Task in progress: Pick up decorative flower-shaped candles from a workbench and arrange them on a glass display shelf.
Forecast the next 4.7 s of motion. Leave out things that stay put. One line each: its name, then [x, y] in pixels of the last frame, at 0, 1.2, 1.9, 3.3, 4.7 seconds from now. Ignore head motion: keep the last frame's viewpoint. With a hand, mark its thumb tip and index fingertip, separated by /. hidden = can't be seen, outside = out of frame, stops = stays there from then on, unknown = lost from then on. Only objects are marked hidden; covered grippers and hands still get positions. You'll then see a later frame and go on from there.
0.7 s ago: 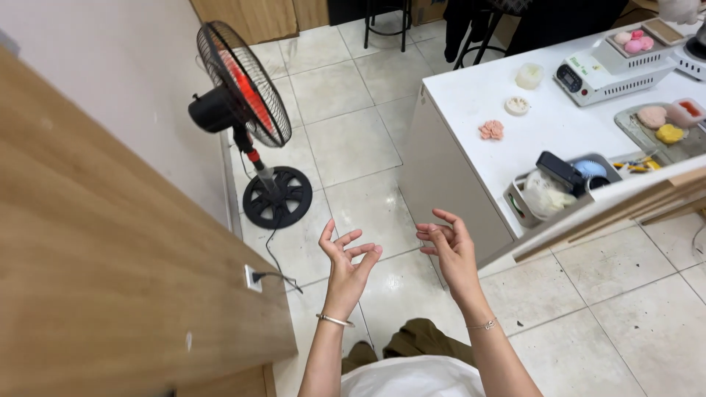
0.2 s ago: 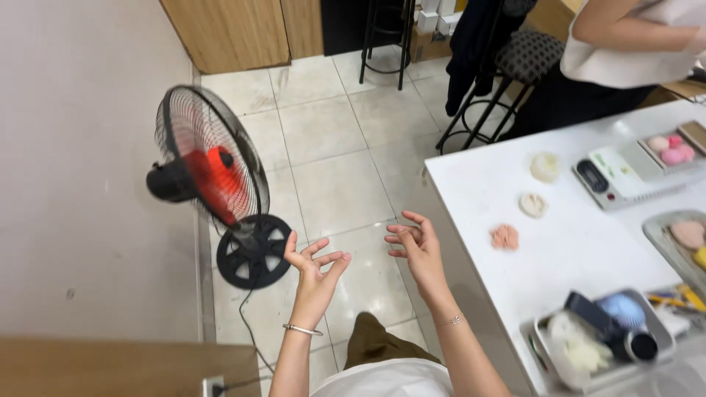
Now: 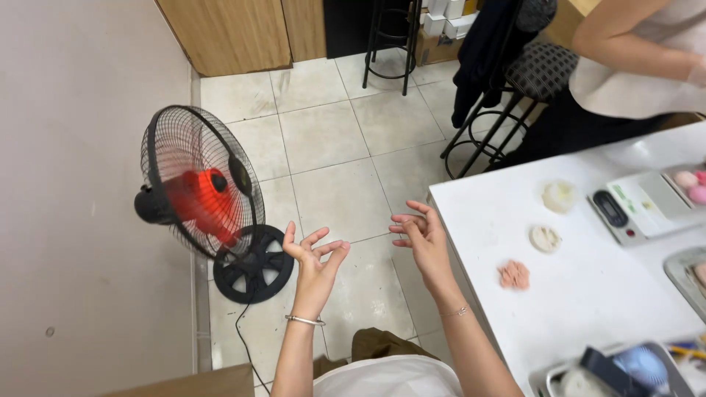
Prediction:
left hand: [345, 246]/[294, 222] [381, 8]/[381, 11] outside outside outside
right hand: [409, 218]/[409, 203] [420, 18]/[417, 18] outside outside [619, 1]/outside

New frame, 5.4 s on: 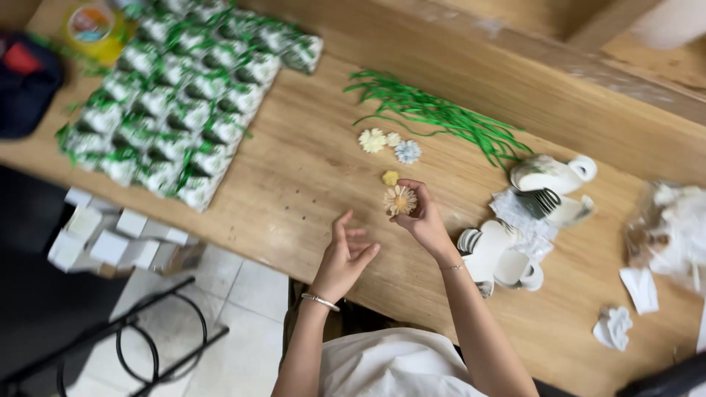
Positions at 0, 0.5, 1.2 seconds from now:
peach daisy-shaped candle: [399, 200] [273, 259] outside
left hand: [376, 248]/[351, 214] [285, 303]/[219, 276] outside
right hand: [397, 217]/[398, 182] [294, 272]/[264, 238] outside

